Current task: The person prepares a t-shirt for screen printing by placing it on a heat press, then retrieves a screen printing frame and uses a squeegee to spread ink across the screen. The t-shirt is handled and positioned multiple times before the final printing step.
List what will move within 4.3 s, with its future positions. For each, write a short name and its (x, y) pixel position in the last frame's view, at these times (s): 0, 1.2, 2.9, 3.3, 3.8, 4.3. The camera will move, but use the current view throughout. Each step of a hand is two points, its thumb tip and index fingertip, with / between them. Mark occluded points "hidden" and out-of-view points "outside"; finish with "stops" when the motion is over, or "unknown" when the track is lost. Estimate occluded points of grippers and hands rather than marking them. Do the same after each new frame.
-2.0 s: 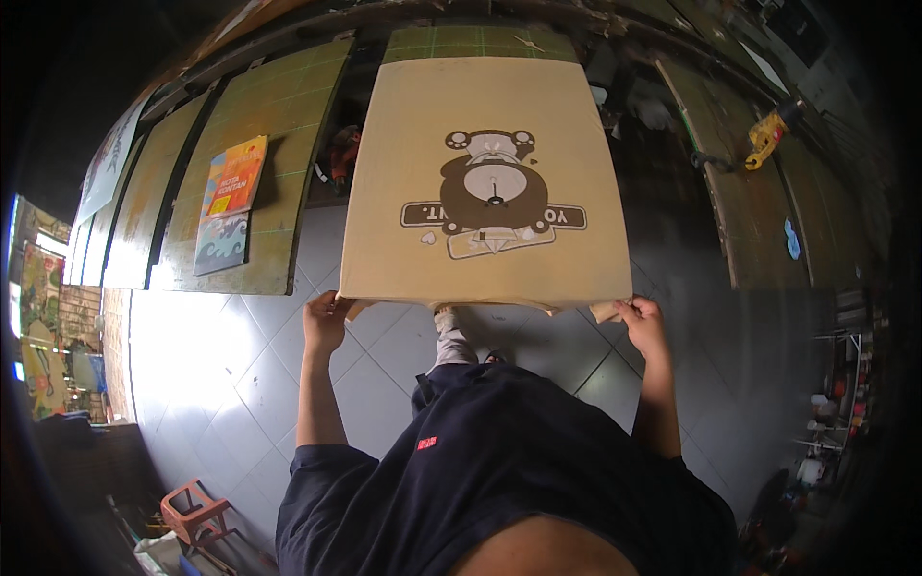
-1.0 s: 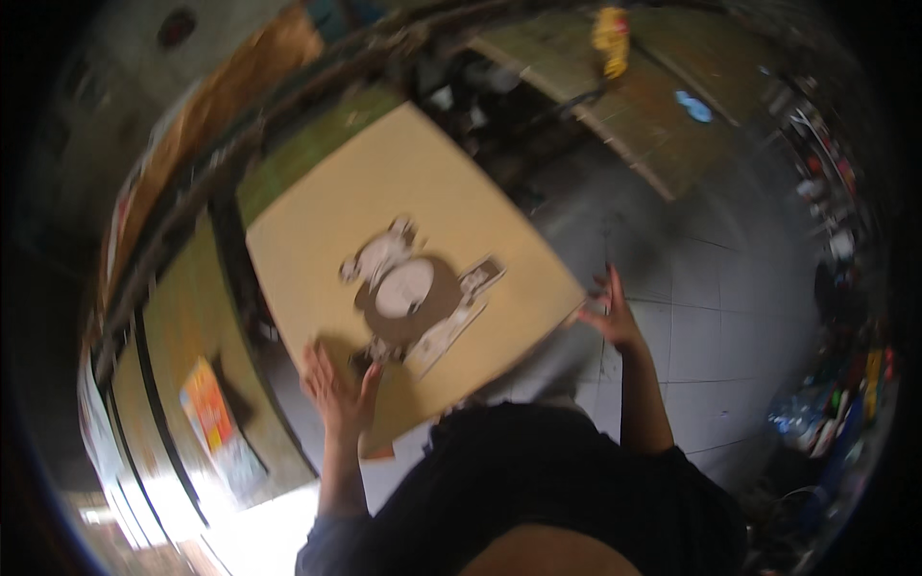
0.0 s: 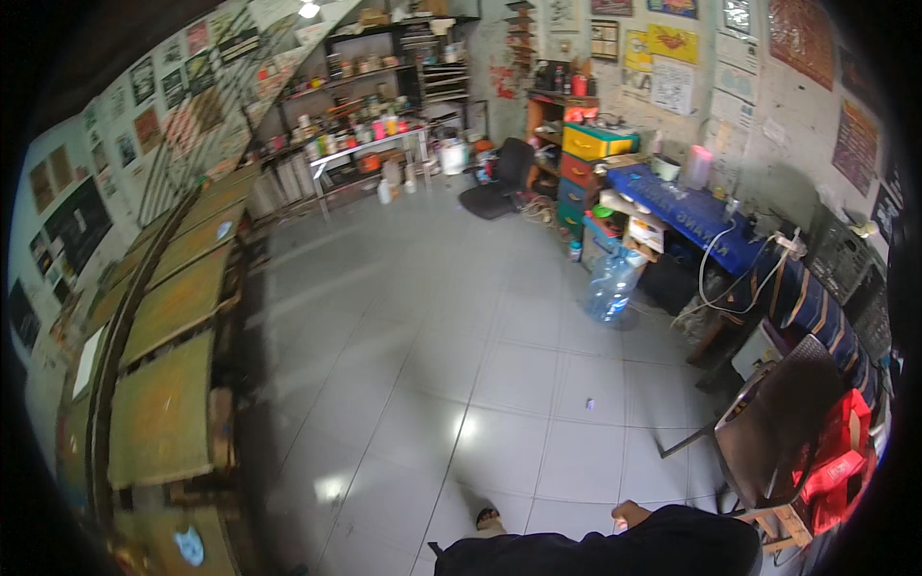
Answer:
left hand: outside (364, 348)/(361, 357) (274, 169)/(266, 167) (255, 171)/(248, 176) (238, 177)/(230, 183) (237, 177)/(232, 179)
right hand: (613, 514)/(613, 517) (482, 273)/(485, 278) (338, 191)/(339, 193) (298, 191)/(299, 194) (302, 191)/(303, 193) (268, 204)/(268, 204)

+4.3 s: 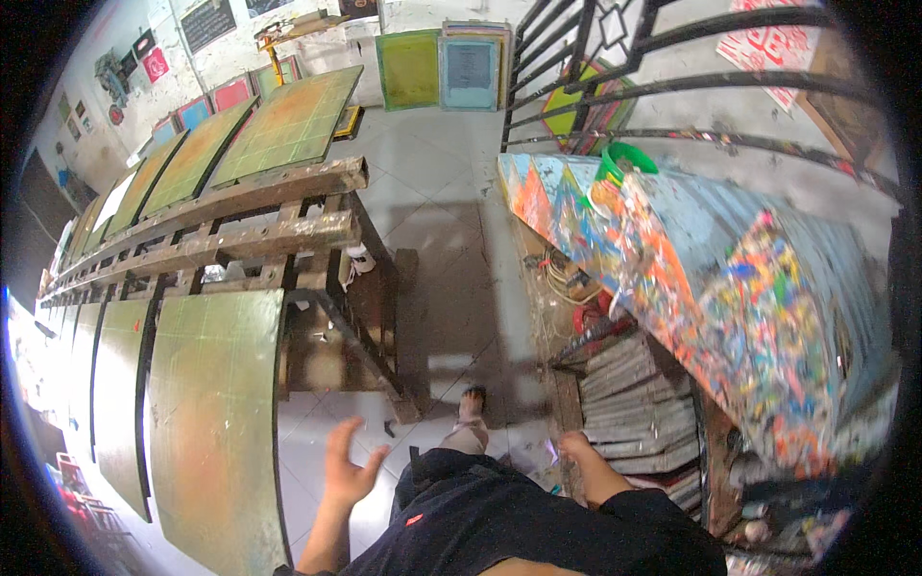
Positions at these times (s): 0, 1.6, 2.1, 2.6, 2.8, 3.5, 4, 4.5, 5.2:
green screen printing frame: (409, 69) (409, 69) (409, 69) (409, 69) (409, 69) (407, 67) (390, 62) (385, 75) (407, 107)
right hand: (556, 441)/(557, 441) (479, 10)/(481, 7) (468, 2)/(469, 1) outside (427, 40)/(427, 39) (409, 48)/(406, 48) (397, 44)/(390, 45) (392, 49)/(386, 54) (403, 65)/(399, 71)

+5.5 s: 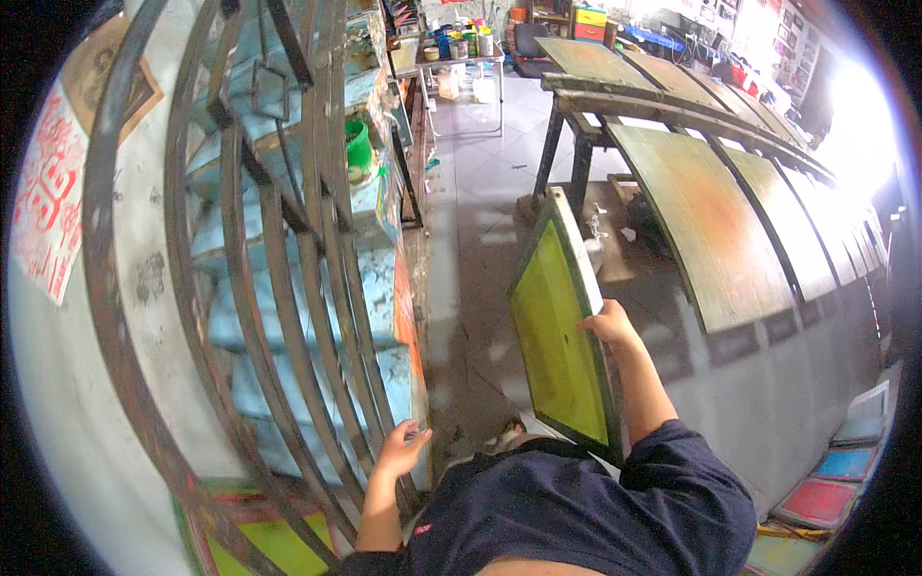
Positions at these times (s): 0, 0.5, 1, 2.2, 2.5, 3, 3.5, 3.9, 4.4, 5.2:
green screen printing frame: (562, 331) (518, 195) (508, 112) (540, 64) (555, 66) (581, 76) (629, 81) (660, 88) (693, 90) (730, 102)
left hand: (429, 433)/(416, 424) (405, 237)/(407, 238) (424, 107)/(428, 113) (483, 38)/(485, 42) (500, 33)/(502, 37) (534, 36)/(536, 40) (584, 41)/(585, 45) (610, 43)/(611, 46) (660, 59)/(661, 61) (700, 67)/(699, 69)
right hand: (581, 327)/(584, 314) (520, 155)/(529, 154) (507, 79)/(512, 79) (535, 38)/(539, 41) (550, 41)/(555, 44) (580, 50)/(583, 53) (623, 57)/(628, 61) (654, 65)/(658, 69) (693, 70)/(696, 73) (730, 85)/(733, 88)

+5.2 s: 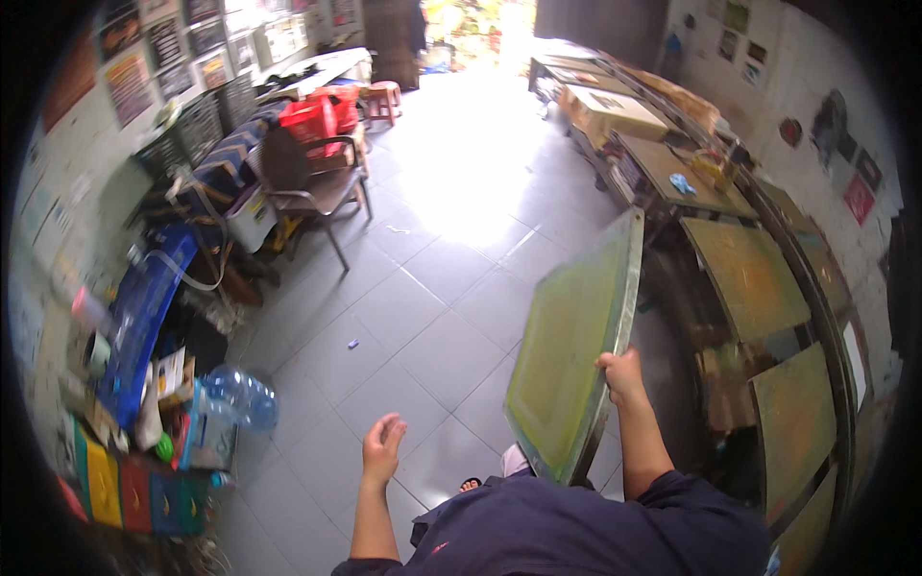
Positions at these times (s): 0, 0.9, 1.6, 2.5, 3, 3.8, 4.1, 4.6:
green screen printing frame: (573, 353) (513, 138) (484, 104) (490, 135) (482, 98) (549, 51) (581, 72) (593, 96)
left hand: (401, 423)/(400, 417) (445, 146)/(447, 152) (441, 100)/(450, 116) (469, 121)/(471, 128) (457, 64)/(457, 66) (492, 49)/(492, 50) (537, 60)/(536, 61) (569, 86)/(568, 88)
right hand: (600, 357)/(603, 345) (510, 146)/(517, 145) (493, 112)/(492, 110) (522, 153)/(534, 163) (511, 142)/(516, 150) (571, 93)/(580, 96) (580, 102)/(588, 106) (580, 118)/(586, 123)

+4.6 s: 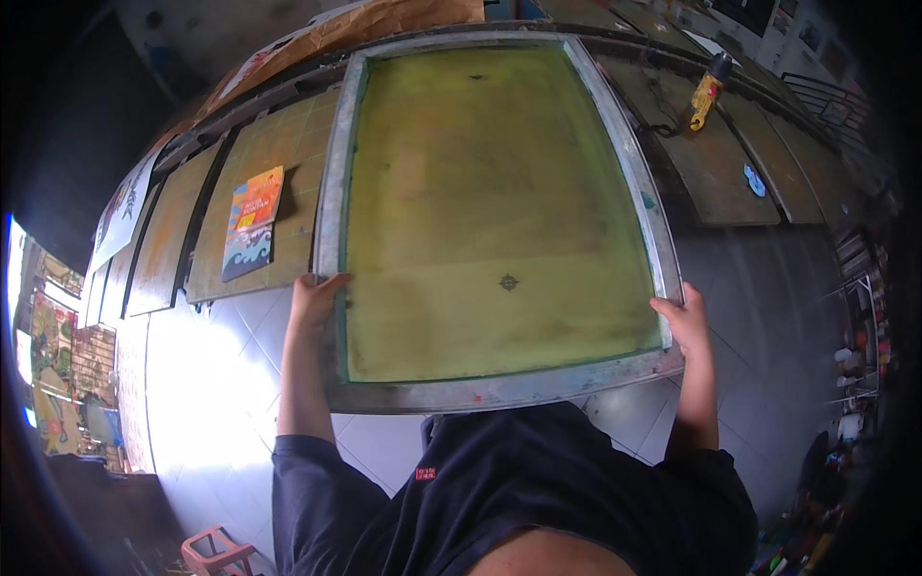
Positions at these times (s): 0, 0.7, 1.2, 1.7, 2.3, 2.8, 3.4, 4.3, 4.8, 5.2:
green screen printing frame: (490, 216) (476, 190) (476, 172) stops
left hand: (343, 276)/(338, 278) (348, 242)/(341, 250) (352, 219)/(342, 227) (358, 213)/(345, 224) (358, 212)/(340, 226) (358, 213)/(335, 222) (355, 217)/(329, 224) (371, 222)/(337, 225) (365, 220)/(333, 225) (362, 221)/(329, 225)
right hand: (656, 303)/(661, 290) (631, 255)/(644, 248) (623, 227)/(638, 223) (624, 218)/(643, 212) (621, 222)/(644, 218) (618, 224)/(634, 219) (621, 224)/(641, 219) stops

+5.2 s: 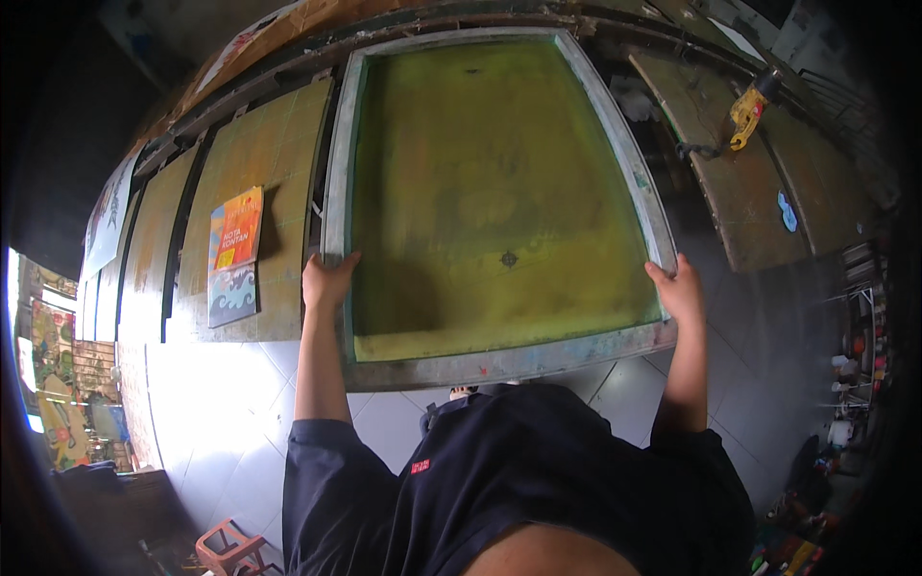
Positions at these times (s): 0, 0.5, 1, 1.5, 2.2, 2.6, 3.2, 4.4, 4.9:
green screen printing frame: (490, 199) (489, 195) (487, 198) (515, 189) (515, 189) (515, 189) hidden hidden hidden
left hand: (357, 256)/(320, 256) (356, 261)/(322, 262) (355, 256)/(328, 260) (330, 257)/(333, 249) (542, 413)/(524, 415) (535, 413)/(518, 414) (750, 390)/(741, 390) (825, 371)/(824, 368) (824, 360)/(817, 358)
right hand: (649, 265)/(672, 258) (649, 268)/(671, 262) (648, 267)/(664, 258) (726, 286)/(749, 283) (601, 546)/(594, 551) (641, 497)/(635, 499) (659, 526)/(651, 526) (776, 476)/(772, 477) (825, 446)/(822, 447)

